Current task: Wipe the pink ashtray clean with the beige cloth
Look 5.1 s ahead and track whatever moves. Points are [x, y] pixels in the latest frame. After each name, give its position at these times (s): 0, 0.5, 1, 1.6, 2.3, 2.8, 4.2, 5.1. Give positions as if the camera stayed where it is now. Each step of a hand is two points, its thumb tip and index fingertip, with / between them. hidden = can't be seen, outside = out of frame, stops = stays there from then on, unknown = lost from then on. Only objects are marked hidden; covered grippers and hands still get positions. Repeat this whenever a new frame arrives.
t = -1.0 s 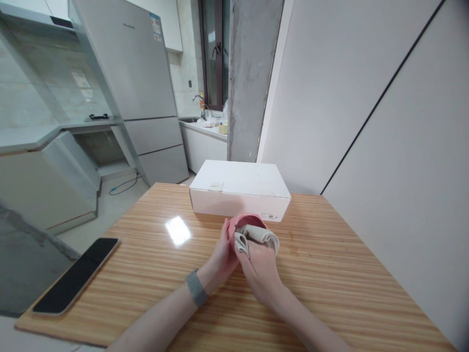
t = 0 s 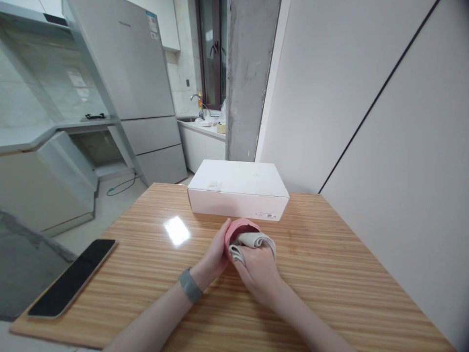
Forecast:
pink ashtray: [243, 239] [246, 240] [240, 242] [244, 239] [241, 244] [240, 238] [244, 243] [239, 250]
right hand: [234, 254]/[237, 262] [237, 252]/[230, 253] [234, 269]/[234, 269] [234, 255]/[229, 257] [234, 263]/[238, 272] [232, 258]/[231, 263] [234, 266]/[231, 262] [238, 284]/[232, 276]

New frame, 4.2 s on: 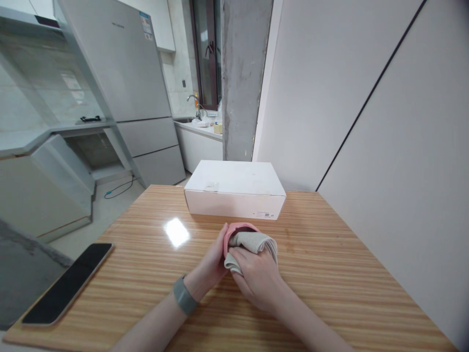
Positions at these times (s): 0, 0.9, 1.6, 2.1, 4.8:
beige cloth: [251, 246] [251, 252] [254, 245] [254, 240] [266, 233]
right hand: [232, 266]/[229, 262] [235, 285]/[230, 276] [234, 267]/[228, 260] [239, 260]/[236, 263] [265, 222]/[251, 222]

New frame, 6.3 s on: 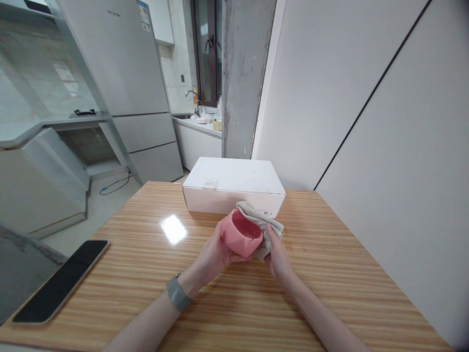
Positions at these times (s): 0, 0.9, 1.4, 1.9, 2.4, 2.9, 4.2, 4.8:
left hand: [227, 222]/[239, 217] [233, 233]/[228, 212] [223, 220]/[235, 212] [232, 237]/[235, 219] [244, 243]/[223, 212] [226, 223]/[237, 214] [226, 224]/[231, 210] [230, 234]/[229, 216]

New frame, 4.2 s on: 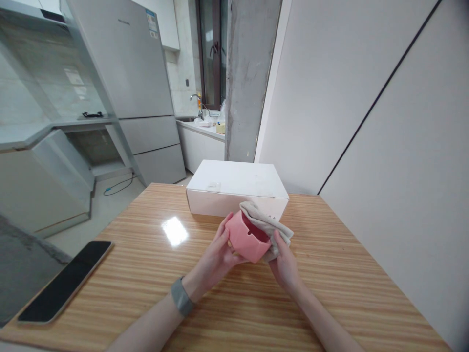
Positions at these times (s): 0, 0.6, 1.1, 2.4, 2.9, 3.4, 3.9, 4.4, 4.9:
pink ashtray: [248, 237] [243, 235] [245, 239] [244, 237] [246, 245] [237, 238] [246, 239] [245, 239] [241, 235]
beige cloth: [270, 227] [267, 229] [268, 230] [269, 228] [269, 228] [263, 232] [270, 231] [268, 230] [266, 232]
left hand: [229, 228]/[234, 213] [233, 238]/[232, 219] [239, 243]/[232, 216] [233, 234]/[229, 217] [230, 233]/[246, 229] [236, 242]/[223, 217] [229, 227]/[225, 214] [231, 236]/[241, 221] [248, 251]/[227, 212]
right hand: [273, 227]/[261, 220] [270, 228]/[258, 222] [269, 228]/[258, 222] [272, 228]/[262, 222] [272, 229]/[260, 223] [263, 235]/[255, 227] [270, 229]/[261, 221] [269, 231]/[256, 222] [266, 233]/[257, 225]

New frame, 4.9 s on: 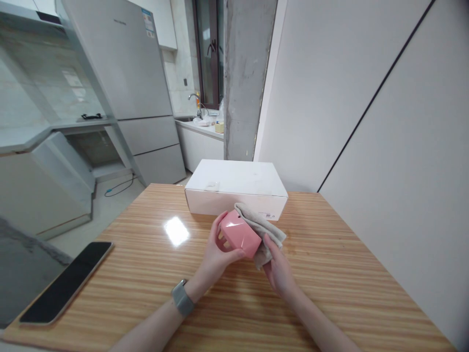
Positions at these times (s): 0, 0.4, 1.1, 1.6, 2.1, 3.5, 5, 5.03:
left hand: [247, 250]/[226, 211] [239, 240]/[227, 212] [244, 250]/[234, 218] [252, 257]/[227, 215] [234, 237]/[225, 212] [234, 234]/[225, 212] [238, 239]/[231, 219] [240, 241]/[230, 219]

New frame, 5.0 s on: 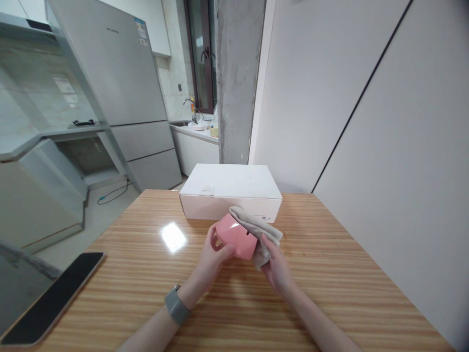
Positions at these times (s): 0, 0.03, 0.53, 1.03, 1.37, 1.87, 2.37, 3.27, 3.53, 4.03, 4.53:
pink ashtray: [237, 237] [237, 237] [230, 233] [220, 221] [239, 238] [234, 235] [228, 231] [238, 239] [236, 238] [237, 239] [238, 242]
left hand: [234, 243]/[226, 223] [235, 245]/[225, 223] [237, 247]/[216, 215] [197, 220]/[224, 225] [227, 240]/[234, 226] [224, 237]/[228, 230] [223, 235]/[221, 227] [240, 249]/[227, 223] [242, 250]/[225, 221] [226, 234]/[224, 220] [230, 244]/[230, 220]
right hand: [261, 232]/[253, 223] [261, 232]/[253, 224] [267, 230]/[259, 225] [265, 227]/[259, 223] [265, 229]/[252, 224] [264, 232]/[252, 226] [263, 237]/[255, 232] [265, 232]/[254, 228] [262, 238]/[255, 230] [261, 235]/[258, 229] [266, 229]/[253, 225]

